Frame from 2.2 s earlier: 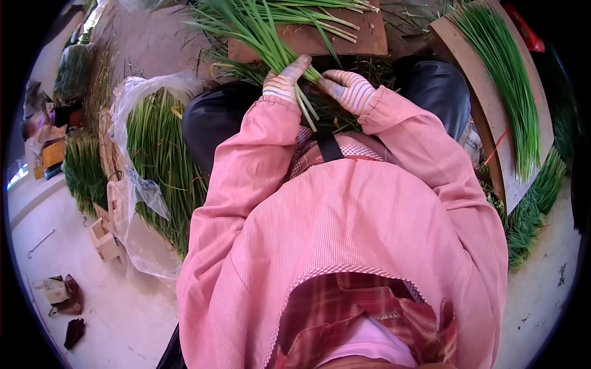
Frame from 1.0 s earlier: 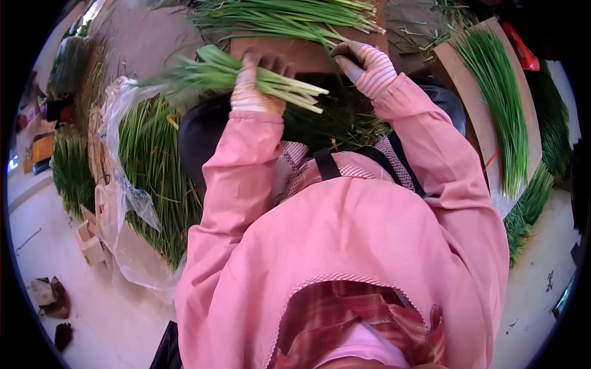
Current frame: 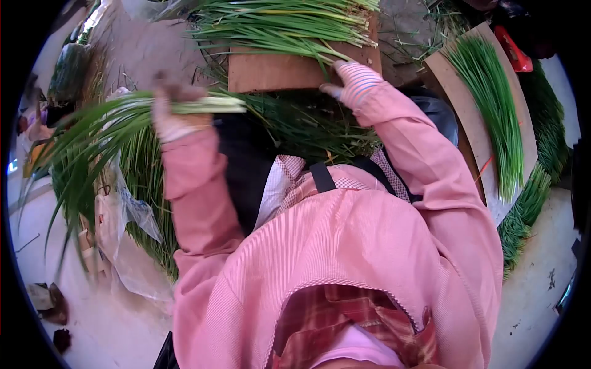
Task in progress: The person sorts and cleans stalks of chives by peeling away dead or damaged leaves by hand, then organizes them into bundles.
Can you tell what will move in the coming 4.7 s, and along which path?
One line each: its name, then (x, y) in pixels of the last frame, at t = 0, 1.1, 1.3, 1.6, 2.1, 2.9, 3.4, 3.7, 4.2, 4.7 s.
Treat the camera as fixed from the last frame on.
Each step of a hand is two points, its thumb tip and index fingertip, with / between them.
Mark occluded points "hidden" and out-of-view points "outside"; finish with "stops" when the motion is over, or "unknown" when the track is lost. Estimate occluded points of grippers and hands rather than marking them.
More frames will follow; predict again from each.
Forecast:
bunch of green chives: (134, 111) (207, 97) (203, 99) (194, 103) (196, 97) (277, 13) (210, 84) (208, 83) (244, 87) (271, 96)
small handful of chives: hidden (286, 19) (302, 18) outside hidden (393, 16) hidden hidden outside hidden
yellowed chive leaf: hidden hidden hidden hidden outside hidden hidden hidden hidden (328, 43)
left hand: (158, 85)/(166, 87) (247, 82)/(242, 76) (242, 86)/(236, 79) (241, 87)/(235, 81) (247, 85)/(243, 79) (319, 45)/(311, 42) (251, 74)/(250, 72) (246, 71)/(244, 68) (292, 90)/(290, 84) (300, 109)/(303, 108)
right hand: (330, 88)/(338, 76) (341, 26)/(344, 31) (370, 27)/(372, 26) outside unknown

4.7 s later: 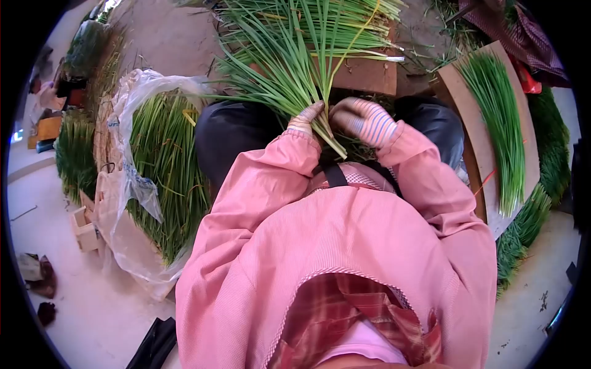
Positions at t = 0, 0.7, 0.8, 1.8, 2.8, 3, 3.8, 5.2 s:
bunch of green chives: (291, 88) (297, 83) (301, 77) (246, 99) (227, 46) (249, 71) (99, 56) (299, 75)
yellowed chive leaf: (351, 44) (359, 58) (360, 54) (311, 11) (365, 119) hidden hidden hidden
left hand: (318, 103)/(320, 103) (320, 98)/(328, 96) (318, 97)/(327, 95) (283, 147)/(271, 125) (256, 71)/(258, 67) (273, 112)/(275, 98) (128, 62)/(143, 38) (326, 89)/(331, 89)
right hand: (338, 118)/(333, 110) (345, 96)/(340, 95) (345, 96)/(340, 95) (290, 49)/(293, 23) (375, 143)/(376, 118) (360, 51)/(380, 11) (387, 97)/(391, 83) (332, 114)/(331, 102)

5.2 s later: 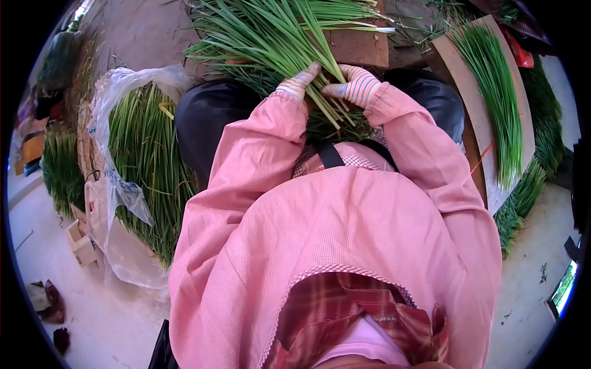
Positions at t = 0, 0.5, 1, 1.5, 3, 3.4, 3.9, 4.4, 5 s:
bunch of green chives: (282, 51) (285, 50) (227, 32) (222, 26) (198, 33) (226, 29) (248, 21) outside outside
yellowed chive stalk: hidden hidden hidden hidden outside outside outside outside (450, 39)
left hand: (313, 63)/(318, 63) (312, 60)/(317, 59) (275, 44)/(273, 41) (269, 33)/(264, 29) (260, 28)/(251, 17) (265, 29)/(264, 20) (295, 26)/(291, 19) (345, 3)/outside (348, 15)/(337, 9)
right hand: (323, 90)/(320, 78) (337, 94)/(333, 89) (350, 53)/(348, 44) (353, 53)/(351, 46) (366, 9)/(370, 6) outside outside (366, 4)/outside (484, 103)/(470, 96)

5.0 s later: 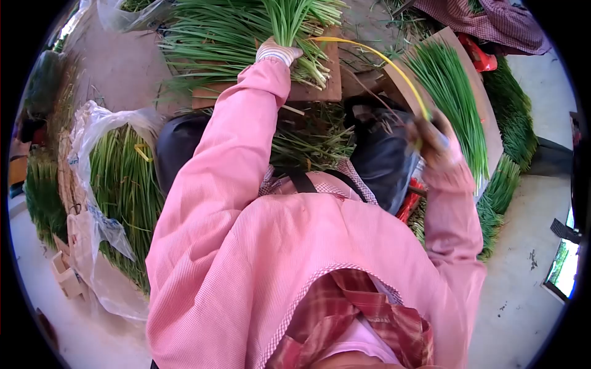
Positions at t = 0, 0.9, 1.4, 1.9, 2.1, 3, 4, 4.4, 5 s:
bunch of green chives: (286, 20) (192, 78) (185, 72) (196, 75) (197, 78) (156, 105) (208, 129) (196, 118) (201, 120)
yellowed chive stalk: (392, 66) (319, 177) (319, 177) (319, 177) (319, 177) (319, 177) (319, 177) (319, 177) hidden
small handful of chives: hidden (293, 29) outside hidden (239, 27) hidden hidden hidden hidden
few chive stalks: hidden hidden hidden hidden hidden (268, 74) (244, 108) hidden hidden
left hand: (302, 51)/(293, 46) (237, 72)/(227, 65) (231, 64)/(223, 61) (232, 77)/(235, 61) (230, 93)/(255, 64) (187, 100)/(189, 88) (250, 130)/(247, 129) (230, 116)/(223, 107) (234, 116)/(226, 111)
right hand: (426, 124)/(414, 119) (341, 41)/(346, 37) unknown

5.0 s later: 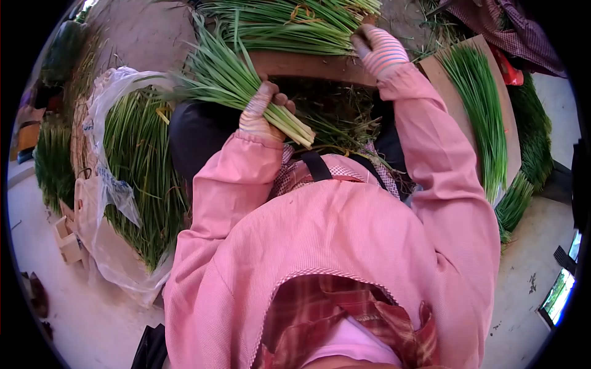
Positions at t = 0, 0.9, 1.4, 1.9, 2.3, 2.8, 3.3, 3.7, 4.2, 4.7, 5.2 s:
bunch of green chives: (235, 83) (259, 85) (236, 75) (248, 69) (253, 72) (245, 82) (199, 72) (223, 71) (262, 69) (256, 71) (222, 72)
few chive stalks: hidden hidden hidden hidden hidden hidden (289, 48) (291, 31) hidden hidden hidden
left hand: (272, 83)/(263, 78) (296, 102)/(292, 95) (277, 81)/(259, 67) (287, 75)/(270, 60) (288, 88)/(282, 81) (284, 88)/(283, 87) (261, 75)/(248, 69) (257, 75)/(256, 75) (294, 80)/(293, 78) (288, 83)/(286, 83) (262, 75)/(261, 76)
right hand: (353, 43)/(358, 37) (309, 119)/(308, 115) (309, 112)/(313, 105) (304, 108)/(307, 92) (324, 70)/(331, 66) (310, 106)/(307, 110) (349, 63)/(350, 56) (348, 50)/(348, 45) (311, 99)/(308, 97) (302, 96)/(303, 87) (351, 115)/(355, 104)

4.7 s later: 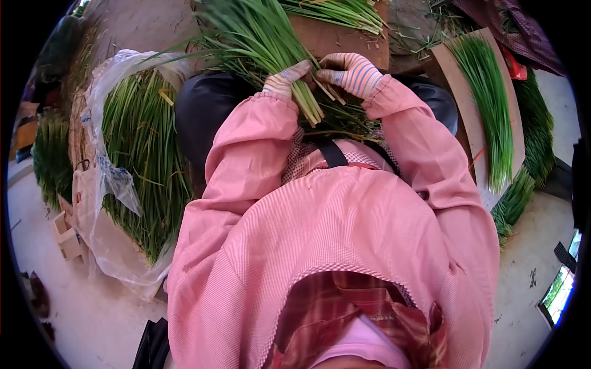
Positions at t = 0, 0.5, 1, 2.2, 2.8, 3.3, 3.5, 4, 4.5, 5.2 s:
bunch of green chives: (270, 48) (233, 48) (267, 48) (266, 52) (252, 51) (262, 43) (275, 48) (274, 49) (243, 41) (291, 32)
left hand: (303, 61)/(300, 61) (277, 52)/(274, 53) (302, 65)/(301, 64) (301, 66)/(286, 50) (295, 59)/(276, 47) (304, 49)/(285, 29) (308, 53)/(302, 51) (303, 59)/(308, 58) (291, 41)/(290, 44) (334, 40)/(340, 44)
right hand: (318, 75)/(317, 67) (365, 97)/(368, 87) (327, 85)/(328, 80) (319, 77)/(317, 78) (317, 68)/(316, 67) (333, 84)/(331, 75) (333, 70)/(330, 74) (325, 85)/(319, 85) (349, 119)/(350, 117) (351, 73)/(354, 43)

